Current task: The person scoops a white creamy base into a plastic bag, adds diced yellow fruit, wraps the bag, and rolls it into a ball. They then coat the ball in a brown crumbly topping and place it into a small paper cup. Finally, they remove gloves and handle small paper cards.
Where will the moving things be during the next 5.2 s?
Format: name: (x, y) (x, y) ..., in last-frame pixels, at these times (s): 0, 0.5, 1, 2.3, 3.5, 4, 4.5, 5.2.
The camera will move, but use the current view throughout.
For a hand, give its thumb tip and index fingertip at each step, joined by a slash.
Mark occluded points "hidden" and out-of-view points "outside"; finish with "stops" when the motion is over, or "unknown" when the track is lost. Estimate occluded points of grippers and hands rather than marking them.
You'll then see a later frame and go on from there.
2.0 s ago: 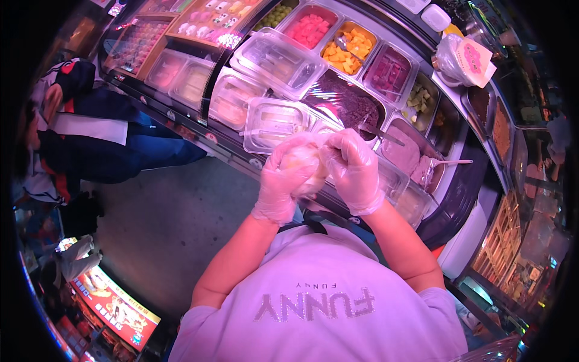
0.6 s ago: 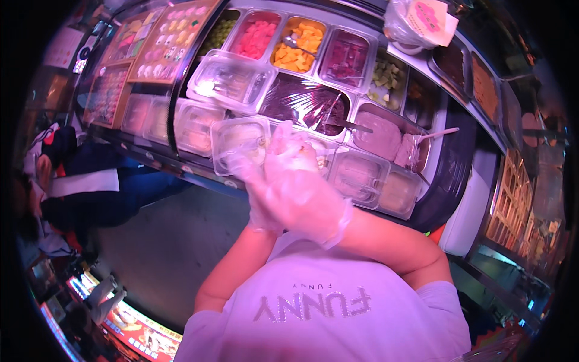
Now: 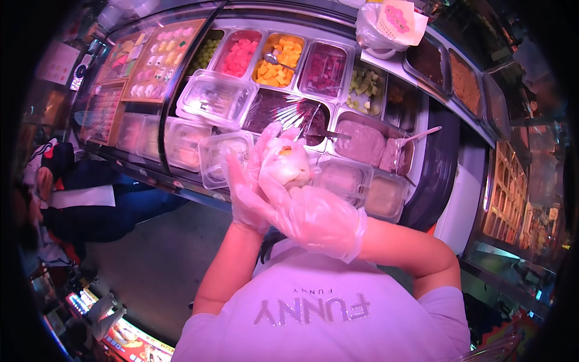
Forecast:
filled mochi ball: (286, 167) (329, 201) (361, 172) (306, 167) (360, 165) (355, 167) (377, 188) (368, 200)
left hand: (222, 152)/(275, 126) (273, 155)/(333, 148) (294, 167)/(300, 128) (292, 149)/(315, 138) (332, 144)/(354, 131) (319, 144)/(352, 133) (349, 164)/(376, 155) (339, 177)/(364, 164)
right hand: (289, 223)/(255, 186) (350, 193)/(338, 158) (400, 138)/(359, 129) (330, 156)/(332, 150) (362, 209)/(347, 180) (392, 251)/(401, 208) (372, 212)/(383, 202) (389, 197)/(396, 184)

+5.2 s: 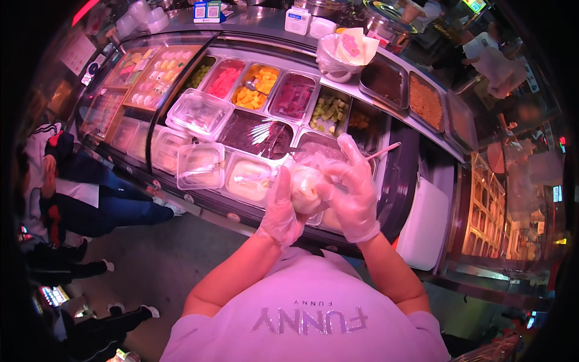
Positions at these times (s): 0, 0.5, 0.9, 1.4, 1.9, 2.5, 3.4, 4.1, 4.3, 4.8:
filled mochi ball: (306, 189) (301, 186) (302, 187) (301, 191) (305, 191) (315, 203) (333, 199) (433, 102) (423, 104) (413, 112)
left hand: (278, 166)/(307, 163) (293, 170)/(303, 164) (271, 175)/(302, 161) (304, 187)/(308, 161) (285, 179)/(314, 161) (301, 214)/(340, 168) (342, 153)/(348, 154) (438, 91)/(428, 80) (431, 94)/(423, 84) (425, 86)/(411, 85)
right hand: (323, 184)/(329, 170) (310, 192)/(314, 186) (327, 189)/(321, 179) (319, 194)/(316, 193) (331, 181)/(325, 174) (328, 194)/(325, 176) (346, 171)/(335, 159) (455, 97)/(440, 91) (445, 96)/(433, 91) (429, 83)/(423, 92)

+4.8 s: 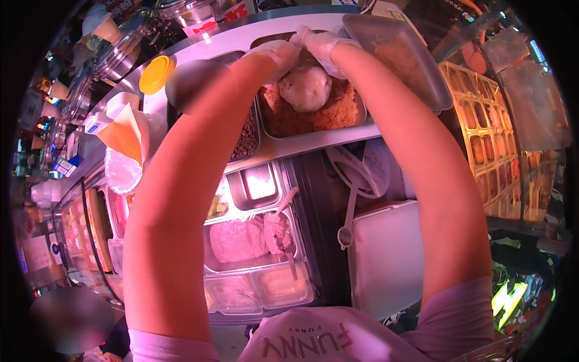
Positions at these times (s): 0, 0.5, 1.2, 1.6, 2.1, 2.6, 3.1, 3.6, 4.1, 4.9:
filled mochi ball: (305, 88) (305, 88) (312, 75) (315, 95) (305, 98) (311, 93) (304, 91) (306, 90) (322, 81) (312, 82)
left hand: (296, 40)/(280, 49) (291, 66)/(313, 45) (309, 49)/(303, 48) (309, 70)/(311, 64) (285, 66)/(287, 61) (299, 89)/(300, 76) (300, 75)/(296, 73) (290, 69)/(287, 68) (316, 69)/(311, 62) (280, 54)/(297, 58)
right hand: (299, 30)/(305, 46) (301, 48)/(310, 41) (312, 29)/(312, 45) (309, 63)/(314, 59) (316, 68)/(320, 72) (333, 87)/(333, 91) (303, 72)/(301, 73) (315, 61)/(315, 68) (330, 51)/(322, 55) (337, 55)/(326, 57)

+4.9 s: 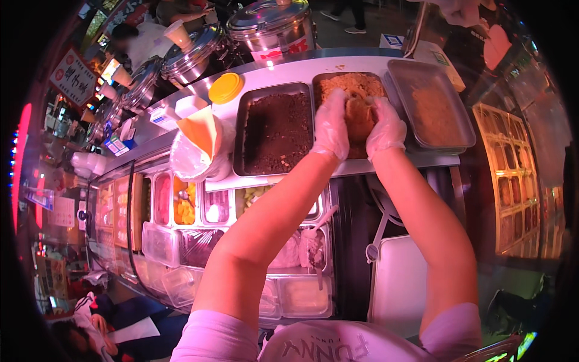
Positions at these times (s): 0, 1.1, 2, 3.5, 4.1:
filled mochi ball: (359, 118) (363, 108) (378, 110) (211, 148) (206, 149)
printed paper wrapper: (201, 131) (201, 131) (201, 131) (197, 156) (207, 145)
clear plastic bag: (196, 155) (196, 155) (196, 155) (196, 155) (208, 149)
left hand: (336, 92)/(349, 96) (355, 61)/(347, 59) (358, 83)/(348, 63) (181, 167)/(184, 160) (175, 147)/(178, 153)
right hand: (381, 96)/(372, 97) (385, 91)/(364, 83) (389, 96)/(373, 84) (188, 143)/(192, 134) (230, 108)/(234, 107)

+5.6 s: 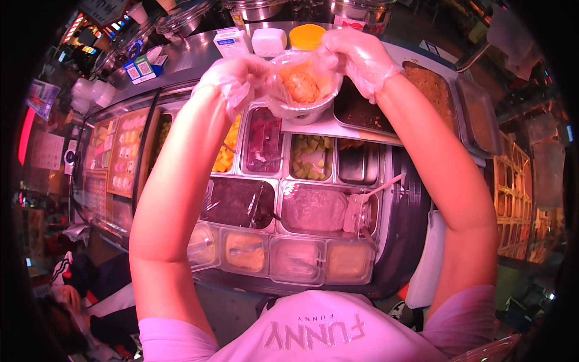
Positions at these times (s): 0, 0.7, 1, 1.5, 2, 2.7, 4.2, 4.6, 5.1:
filled mochi ball: (302, 87) (176, 234) (178, 345) (159, 350) (156, 340) hidden hidden hidden hidden
printed paper wrapper: (303, 83) (179, 229) (177, 346) (159, 351) (156, 342) hidden hidden hidden hidden
clear plastic bag: (302, 88) (133, 350) outside outside (153, 354) outside hidden hidden hidden
left hand: (261, 67)/(265, 65) (61, 296)/(35, 191) (130, 351)/(125, 328) (111, 357)/(117, 346) (114, 355)/(124, 351) (271, 330)/(261, 317) (331, 345)/(335, 339) outside outside
right hand: (325, 40)/(322, 40) (170, 192)/(101, 162) (293, 305)/(285, 302) (322, 298)/(318, 311) (315, 310)/(303, 317) (282, 355)/(267, 340) (329, 340)/(321, 339) (301, 348)/(287, 345) (323, 348)/(315, 343)

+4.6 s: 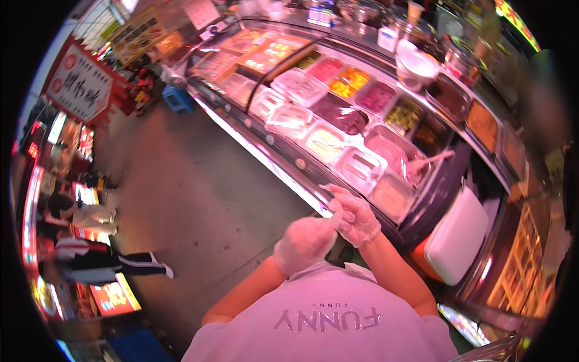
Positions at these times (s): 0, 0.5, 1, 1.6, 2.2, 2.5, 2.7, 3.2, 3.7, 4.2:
left hand: (332, 238)/(342, 222) (329, 212)/(338, 199) (383, 282)/(382, 280) (415, 328)/(416, 328) (426, 337)/(428, 336) (430, 343)/(435, 343) (430, 341)/(435, 341) (437, 344)/(439, 339) (452, 321)/(452, 322) (453, 333)/(450, 333)
right hand: (339, 198)/(330, 188) (362, 202)/(354, 199) (426, 237)/(421, 229) (458, 298)/(455, 290) (464, 311)/(462, 302) (466, 313)/(465, 305) (468, 317)/(465, 310) (461, 316)/(457, 312) (431, 334)/(436, 329) (451, 344)/(453, 338)

